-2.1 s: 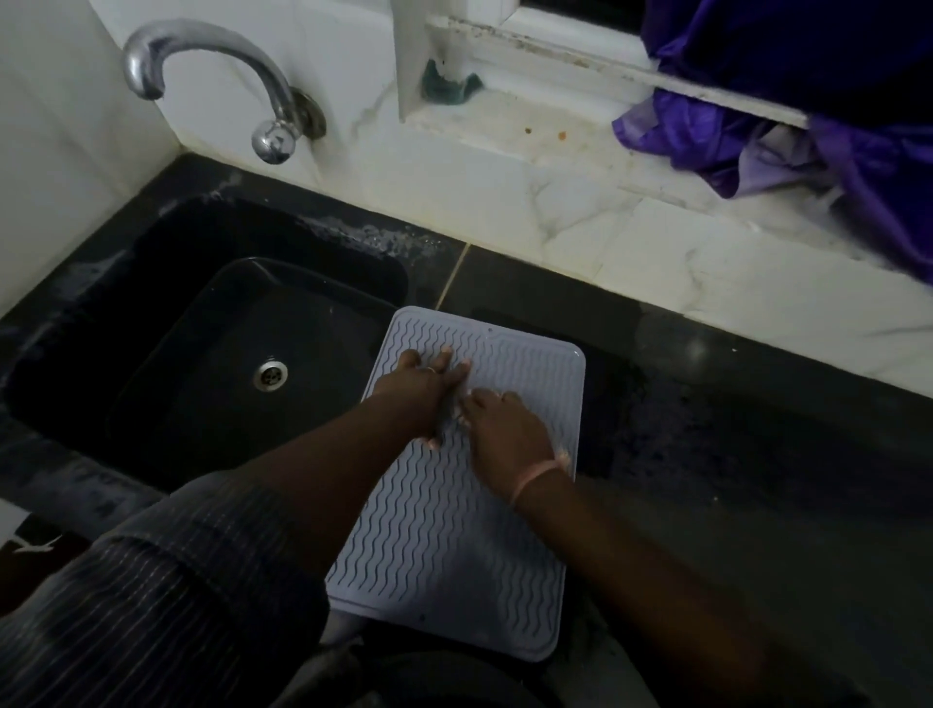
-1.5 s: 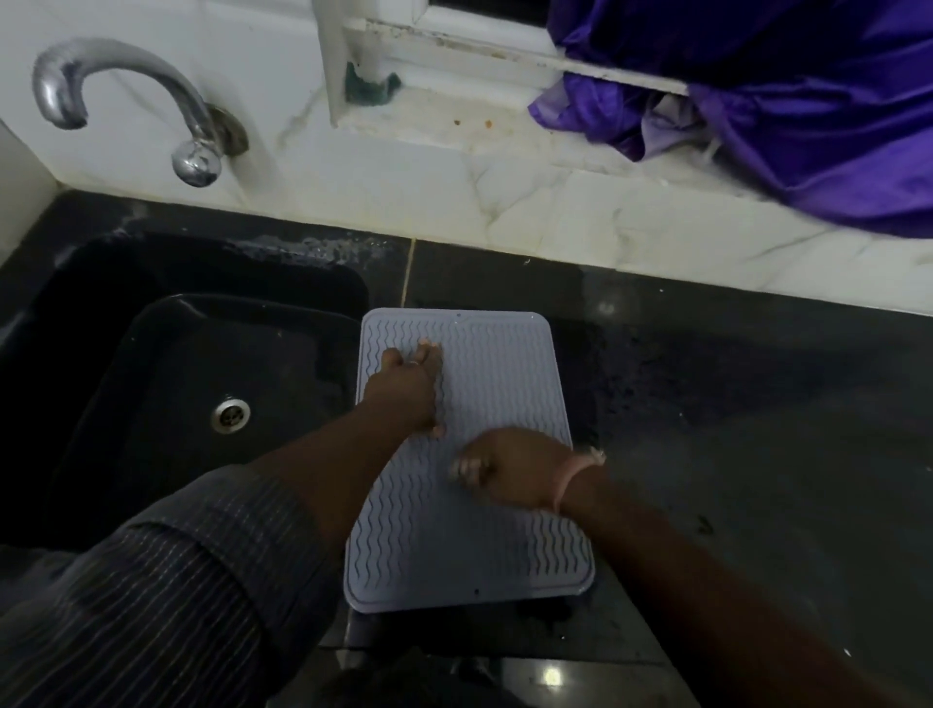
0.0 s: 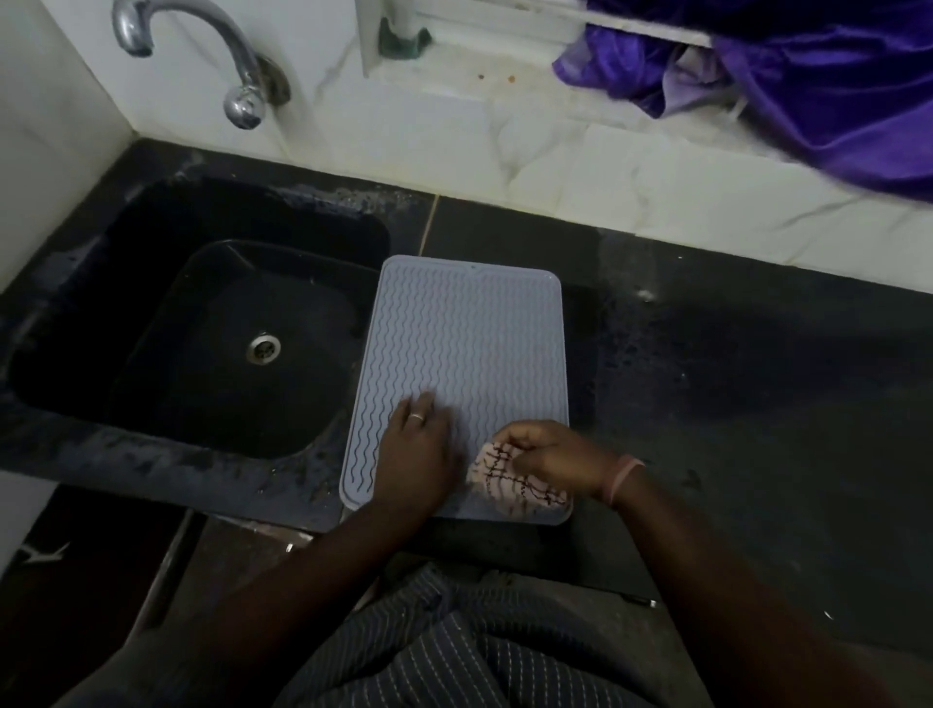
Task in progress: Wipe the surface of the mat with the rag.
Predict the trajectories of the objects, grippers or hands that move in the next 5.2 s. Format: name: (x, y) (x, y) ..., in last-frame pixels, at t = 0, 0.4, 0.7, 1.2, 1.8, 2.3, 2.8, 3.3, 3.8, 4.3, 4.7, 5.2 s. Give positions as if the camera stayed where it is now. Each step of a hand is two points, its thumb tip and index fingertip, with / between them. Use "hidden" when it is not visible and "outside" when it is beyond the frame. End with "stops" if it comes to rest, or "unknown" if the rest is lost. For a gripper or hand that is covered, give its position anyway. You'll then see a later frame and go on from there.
checkered rag: (510, 479) (478, 484) (467, 487) (481, 348) (471, 398) (478, 318) (477, 384) (474, 323) (478, 274) (485, 332) (484, 406) (479, 348)
left hand: (457, 447)/(446, 406) (451, 481)/(436, 410) (445, 490)/(437, 408) (439, 494)/(438, 410) (452, 447)/(449, 358) (448, 441)/(449, 358) (465, 398)/(458, 317) (456, 407)/(459, 318) (459, 405)/(462, 314) stops
right hand: (512, 468)/(490, 456) (479, 503)/(471, 456) (472, 486)/(455, 474) (484, 356)/(481, 334) (474, 403)/(457, 393) (478, 325)/(474, 313) (477, 386)/(466, 372) (476, 330)/(463, 320) (490, 281)/(476, 256) (489, 336)/(479, 320) (492, 412)/(478, 392) (488, 353)/(479, 335)

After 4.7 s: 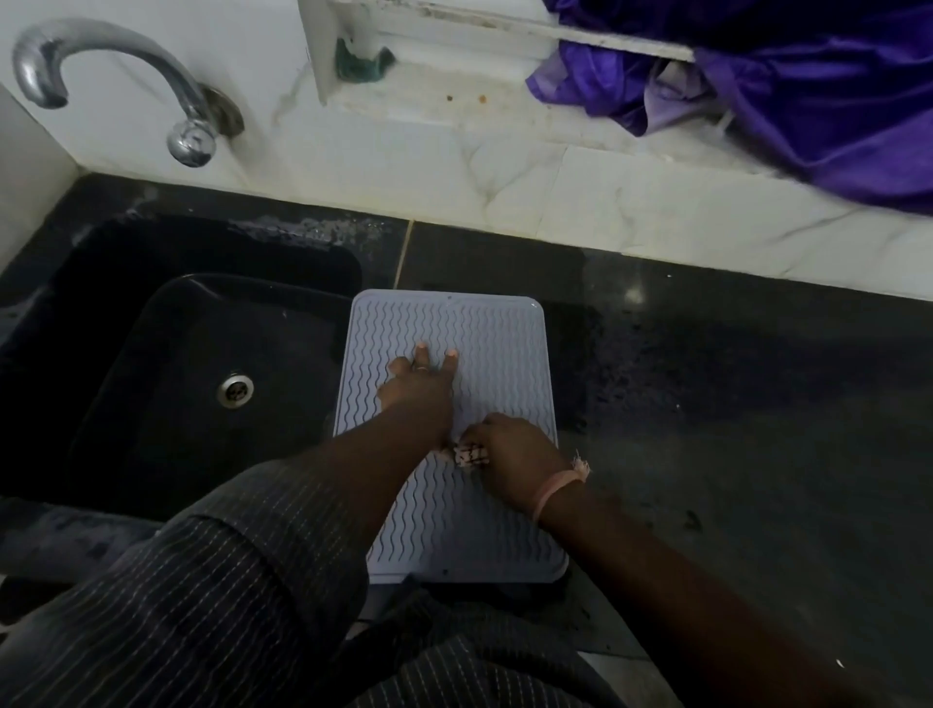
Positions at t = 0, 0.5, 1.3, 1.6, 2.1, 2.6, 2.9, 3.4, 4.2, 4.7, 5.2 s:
checkered rag: (471, 455) (463, 389) (473, 419) (468, 496) (503, 539) (525, 516) (527, 536) (495, 395) (510, 502) (504, 450) (491, 537)
left hand: (442, 446)/(446, 346) (442, 452)/(448, 348) (441, 456)/(431, 366) (444, 448)/(430, 362) (472, 424)/(449, 379) (519, 504)/(522, 485) (514, 507)/(533, 499) (481, 495)/(478, 417) (469, 518)/(474, 412) (446, 523)/(471, 414) (445, 523)/(469, 411)
right hand: (479, 463)/(463, 440) (473, 396)/(463, 375) (482, 436)/(469, 418) (475, 497)/(461, 485) (508, 543)/(502, 483) (547, 480)/(533, 482) (518, 516)/(496, 502) (517, 419)/(501, 385) (497, 547)/(488, 505) (517, 468)/(512, 459) (486, 565)/(479, 530)

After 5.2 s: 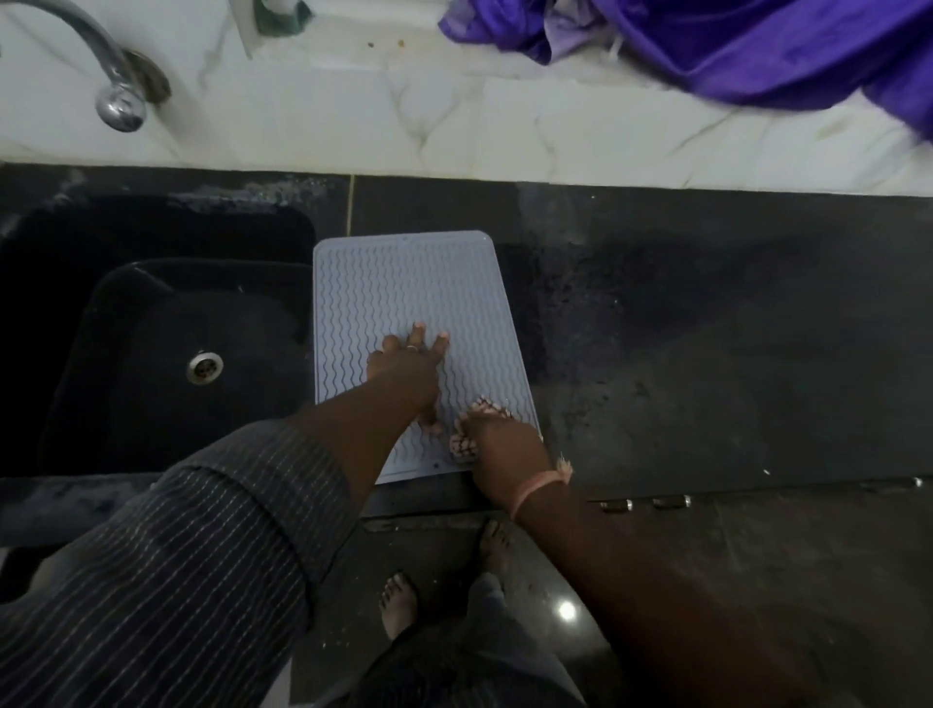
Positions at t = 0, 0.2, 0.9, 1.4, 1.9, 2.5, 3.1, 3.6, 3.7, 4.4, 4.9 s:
checkered rag: (475, 426) (473, 467) (491, 388) (502, 426) (499, 383) (495, 394) (478, 451) (456, 389) (461, 393) (483, 376) (476, 382)
left hand: (433, 427)/(437, 330) (435, 429)/(438, 331) (435, 426)/(438, 328) (438, 428)/(438, 329) (437, 432)/(454, 334) (437, 428)/(455, 332) (436, 422)/(450, 332) (437, 430)/(422, 350) (437, 428)/(422, 349) (437, 416)/(426, 347) (479, 432)/(437, 348)
right hand: (474, 447)/(463, 424) (482, 474)/(480, 468) (486, 404)/(483, 392) (501, 430)/(512, 429) (496, 396)/(495, 378) (507, 396)/(512, 398) (479, 462)/(478, 451) (473, 398)/(464, 386) (458, 409)/(456, 396) (498, 374)/(482, 368) (486, 393)/(459, 384)

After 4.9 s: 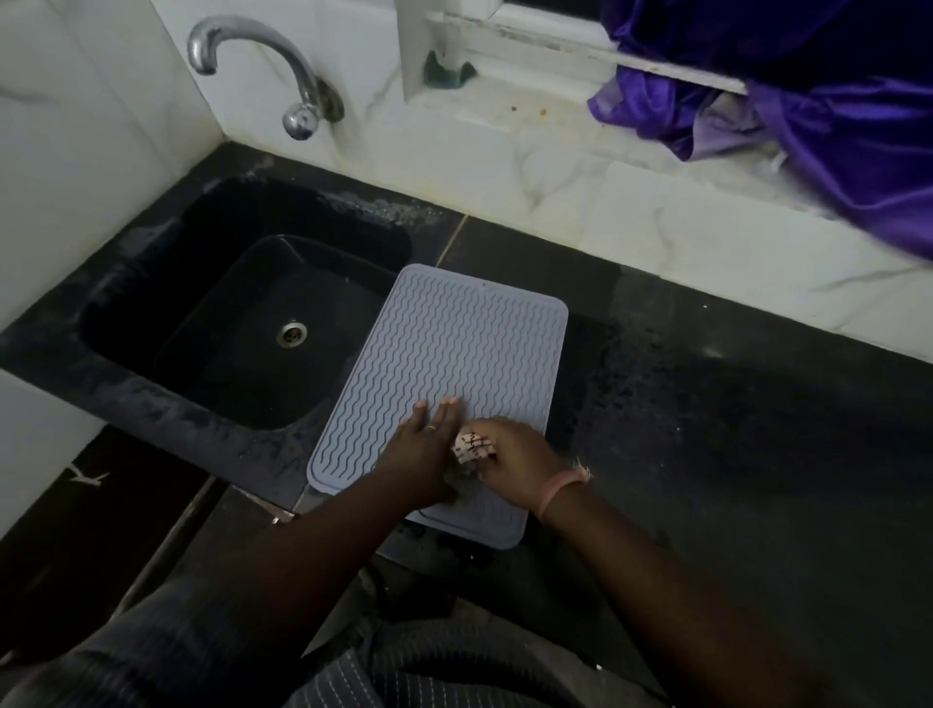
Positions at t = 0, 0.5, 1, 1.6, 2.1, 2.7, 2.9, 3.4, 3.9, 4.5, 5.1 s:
checkered rag: (472, 448) (489, 409) (500, 379) (476, 414) (511, 317) (500, 388) (521, 350) (534, 309) (521, 360) (545, 296) (539, 324)
left hand: (460, 498)/(456, 399) (459, 502)/(456, 400) (441, 492)/(448, 395) (460, 457)/(465, 360) (460, 456)/(464, 360) (486, 430)/(481, 340) (484, 431)/(483, 341) (486, 437)/(484, 342) (486, 434)/(484, 337) (486, 432)/(487, 337) (489, 438)/(501, 342)
right hand: (477, 463)/(455, 442) (488, 416)/(476, 408) (488, 382)/(488, 362) (474, 419)/(469, 401) (513, 329)/(516, 308) (495, 391)/(494, 368) (520, 352)/(523, 326) (531, 311)/(544, 290) (521, 355)/(528, 342) (529, 290)/(551, 281) (540, 322)/(549, 311)

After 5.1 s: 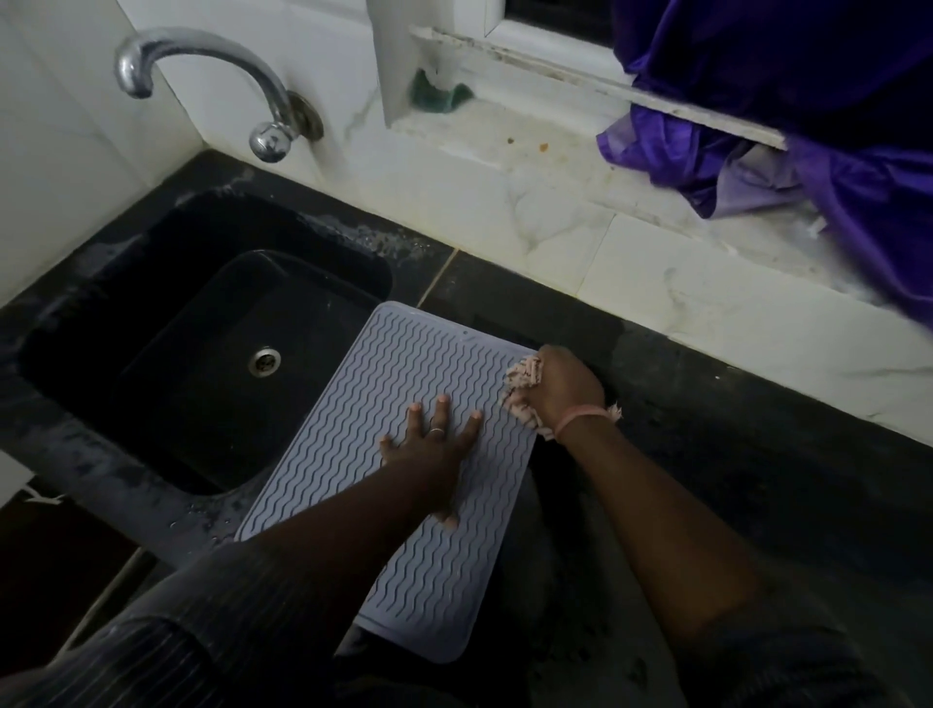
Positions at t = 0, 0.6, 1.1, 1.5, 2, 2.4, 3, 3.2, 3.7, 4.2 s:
checkered rag: (523, 388) (517, 451) (537, 362) (532, 373) (523, 376) (479, 503) (498, 456) (470, 525) (518, 393) (465, 533)
left hand: (452, 524)/(477, 409) (450, 522)/(475, 408) (450, 524)/(478, 409) (450, 520)/(477, 407) (448, 519)/(475, 404) (449, 517)/(473, 403) (446, 521)/(473, 406) (447, 521)/(472, 407) (447, 519)/(475, 406) (404, 517)/(471, 418)
right hand: (525, 386)/(535, 373) (500, 454)/(511, 429) (539, 361)/(554, 344) (525, 400)/(532, 351) (529, 387)/(527, 376) (485, 514)/(474, 499) (504, 460)/(496, 466) (480, 537)/(469, 519) (528, 406)/(519, 405) (463, 544)/(459, 522)

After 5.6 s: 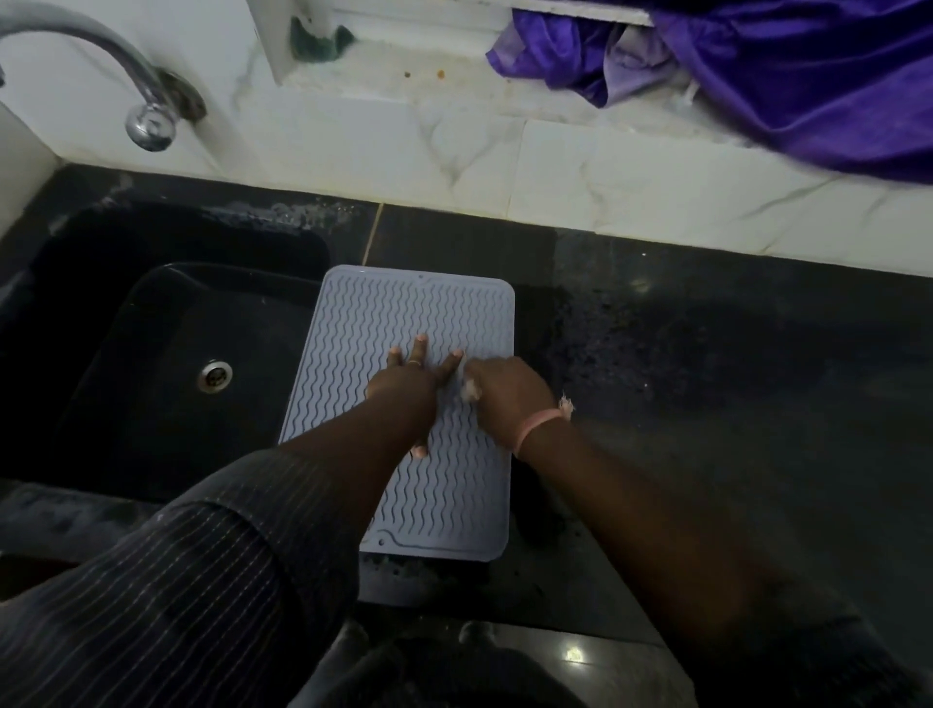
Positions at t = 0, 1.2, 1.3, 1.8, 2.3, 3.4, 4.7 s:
checkered rag: (471, 390) (466, 449) (465, 466) (463, 534) (500, 449) (456, 507) (462, 485)
left hand: (417, 454)/(453, 346) (415, 452)/(452, 349) (416, 453)/(451, 350) (420, 439)/(452, 349) (421, 428)/(449, 353) (421, 438)/(449, 352) (455, 475)/(452, 412)
right hand: (481, 398)/(472, 387) (483, 462)/(474, 451) (480, 473)/(474, 459) (468, 540)/(468, 515) (501, 459)/(493, 451) (460, 512)/(464, 503) (462, 502)/(458, 486)

